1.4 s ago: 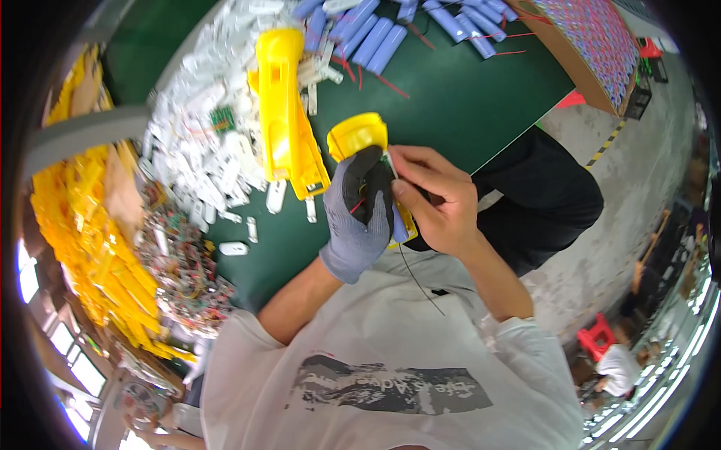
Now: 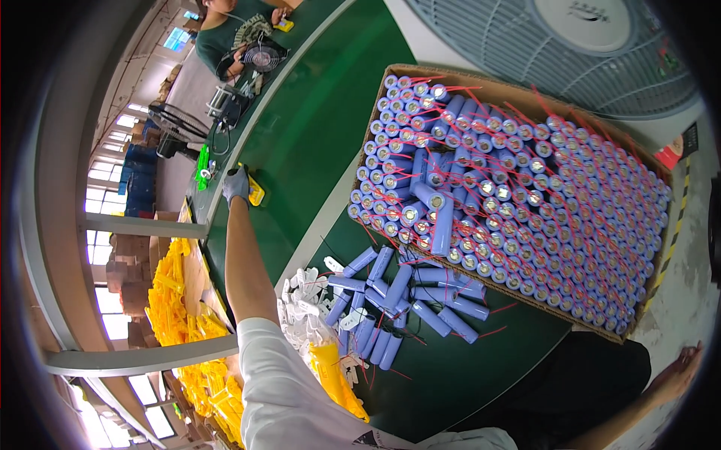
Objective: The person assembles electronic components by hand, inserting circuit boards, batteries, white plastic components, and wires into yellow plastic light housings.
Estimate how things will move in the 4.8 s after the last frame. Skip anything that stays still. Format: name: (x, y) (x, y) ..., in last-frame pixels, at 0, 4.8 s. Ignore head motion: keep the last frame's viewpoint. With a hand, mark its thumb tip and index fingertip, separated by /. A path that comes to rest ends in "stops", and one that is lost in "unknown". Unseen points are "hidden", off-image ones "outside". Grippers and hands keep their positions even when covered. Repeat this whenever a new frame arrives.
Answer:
yellow housing with battery fitted: (251, 188) (217, 446)
left hand: (252, 159)/(249, 168) (333, 385)/(300, 367)

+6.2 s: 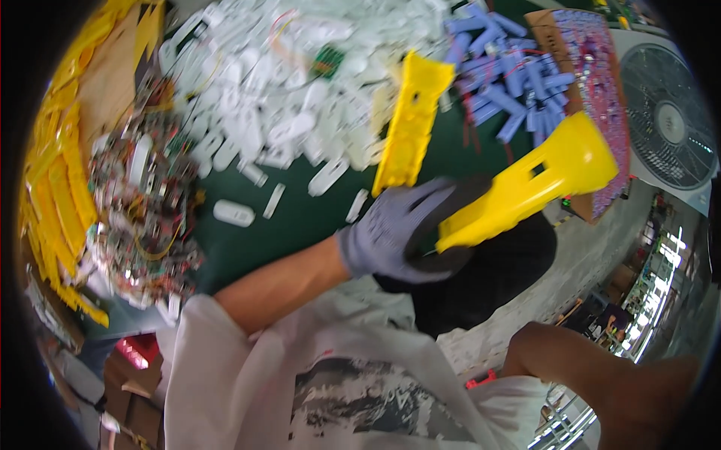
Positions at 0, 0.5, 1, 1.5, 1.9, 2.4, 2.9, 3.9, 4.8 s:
yellow plastic light housing: (527, 186) (550, 212) (543, 213) (506, 218) (497, 185) (461, 155) (458, 155) (426, 182) (412, 180)
green circuit board with wires and white light piece: (327, 62) (327, 62) (327, 62) (327, 62) (460, 95) (535, 230) (520, 170) (496, 216) (521, 235)
left hand: (455, 253)/(477, 180) (488, 265)/(500, 211) (509, 246)/(527, 187) (514, 243)/(518, 203) (507, 241)/(509, 204) (484, 200)/(487, 183) (477, 195)/(480, 173) (455, 177)/(456, 138) (435, 192)/(465, 170)

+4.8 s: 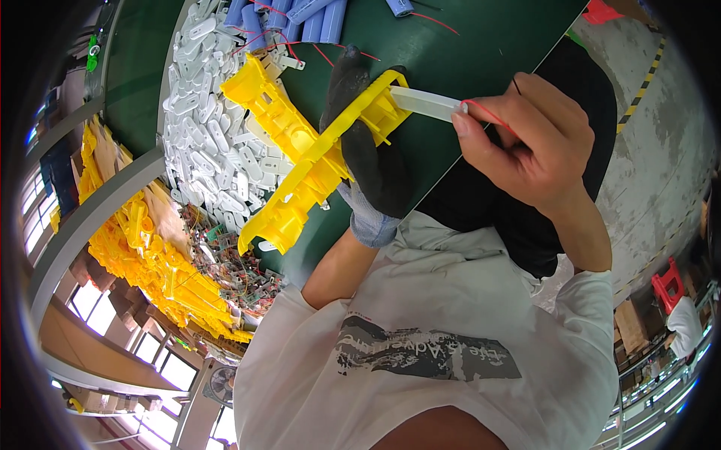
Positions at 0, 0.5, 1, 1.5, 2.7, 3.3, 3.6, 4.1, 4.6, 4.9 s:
yellow plastic light housing: (320, 163) (346, 146) (328, 162) (307, 147) (318, 149) (318, 175) (327, 164) (332, 120) (338, 115) (350, 109)
green circuit board with wires and white light piece: (484, 121) (494, 123) (502, 131) (532, 110) (566, 85) (557, 118) (442, 106) (407, 111) (410, 110) (417, 103)
left hand: (383, 133)/(365, 98) (369, 130)/(394, 88) (383, 129)/(347, 87) (333, 113)/(301, 86) (349, 123)/(314, 100) (413, 141)/(374, 115) (360, 171)/(340, 143) (345, 125)/(339, 104) (356, 112)/(350, 91) (372, 124)/(365, 97)
right hand: (462, 115)/(484, 119) (441, 138)/(446, 84) (463, 148)/(440, 79) (503, 126)/(494, 78) (598, 73)/(558, 26) (571, 88)/(567, 87) (442, 73)/(463, 85) (396, 124)/(400, 113) (411, 133)/(407, 99) (425, 124)/(433, 105)

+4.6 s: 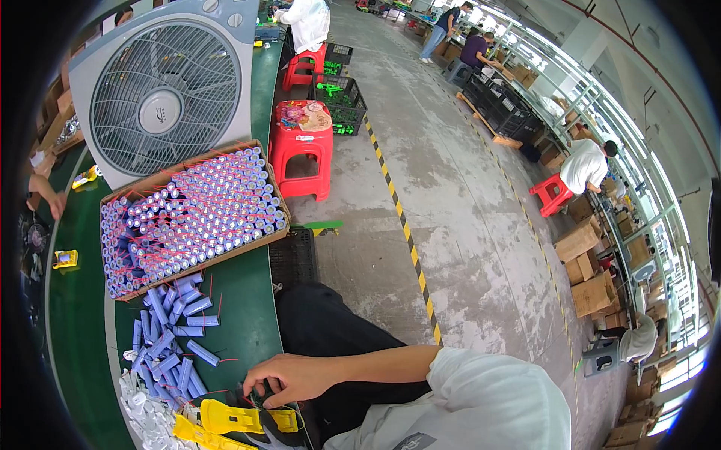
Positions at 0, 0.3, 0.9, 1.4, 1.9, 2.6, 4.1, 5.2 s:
yellow plastic light housing: (248, 420) (249, 412) (257, 398) (259, 396) (252, 399) (250, 402) (258, 395) (264, 391)
green circuit board with wires and white light piece: (258, 398) (257, 393) (255, 376) (244, 395) (254, 380) (264, 386) (243, 384) (251, 385)
left hand: (255, 412)/(241, 401) (266, 412)/(251, 400) (244, 410)/(232, 385) (248, 406)/(240, 384) (239, 409)/(233, 385) (237, 411)/(232, 387) (244, 404)/(236, 384) (249, 402)/(241, 381)
right hand: (269, 406)/(254, 394) (270, 398)/(267, 387) (260, 376)/(251, 361) (249, 396)/(243, 382) (258, 377)/(247, 365) (271, 386)/(260, 371) (248, 383)/(242, 370) (254, 386)/(249, 372)

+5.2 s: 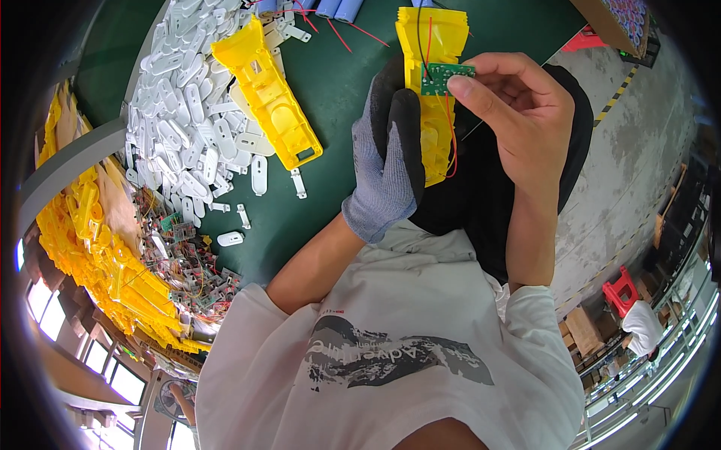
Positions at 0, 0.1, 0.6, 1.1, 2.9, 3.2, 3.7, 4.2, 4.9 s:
yellow plastic light housing: (434, 101) (437, 102) (439, 102) (417, 105) (472, 100) (460, 124) (441, 109) (430, 96) (401, 91)
green circuit board with wires and white light piece: (447, 79) (452, 78) (452, 84) (420, 85) (440, 62) hidden hidden hidden hidden
left hand: (400, 91)/(412, 61) (404, 94)/(418, 64) (407, 93)/(419, 60) (399, 91)/(409, 85) (431, 112)/(472, 82) (422, 142)/(429, 125) (409, 143)/(409, 119) (400, 133)/(398, 109) (365, 106)/(363, 96)
right hand: (455, 84)/(466, 65) (459, 85)/(469, 67) (459, 90)/(469, 71) (457, 87)/(468, 77) (471, 141)/(503, 90) (481, 159)/(491, 107) (482, 133)/(466, 82) (477, 112)/(454, 59) outside

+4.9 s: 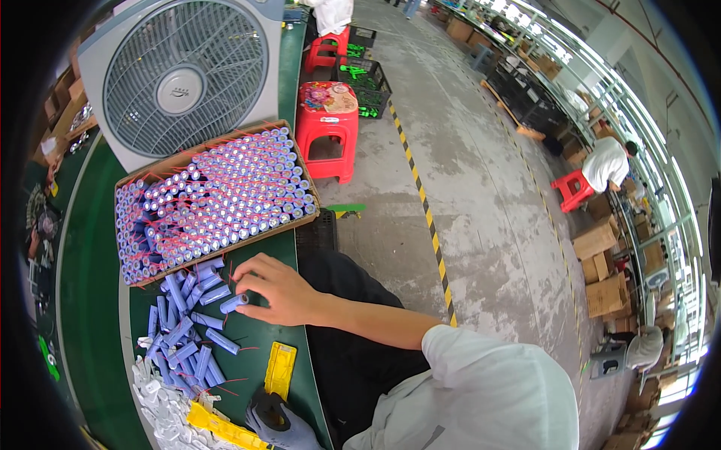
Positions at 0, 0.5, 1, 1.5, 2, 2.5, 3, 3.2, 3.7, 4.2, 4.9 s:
yellow plastic light housing: (277, 380) (282, 374) (282, 375) (280, 376) (279, 371) (282, 374) (279, 381) (279, 383) (291, 368) (291, 363) (288, 372)
purple cylindrical battery with leads: (233, 304) (276, 319) (289, 347) (319, 402) (315, 397) (283, 365) (277, 378) (280, 370) (288, 366) stops
small white plastic switch piece: (211, 401) (211, 401) (211, 401) (211, 401) (211, 401) (211, 401) (211, 401) (211, 401) (211, 401) (215, 402) (311, 313)
left hand: (271, 403)/(266, 399) (291, 396)/(277, 393) (289, 393)/(274, 392) (288, 396)/(273, 394) (292, 392)/(275, 391) (295, 392)/(278, 390) (294, 392)/(277, 390) (297, 392)/(273, 386) (303, 378)/(283, 375) (306, 375)/(285, 370) (297, 389)/(277, 382)
right hand: (244, 313)/(244, 296) (281, 316)/(276, 294) (292, 353)/(279, 333) (322, 405)/(280, 374) (316, 401)/(279, 368) (287, 370)/(267, 350) (291, 373)/(269, 368) (292, 369)/(283, 369) (247, 366)/(235, 369) (226, 394)/(221, 392) (309, 302)/(304, 294)

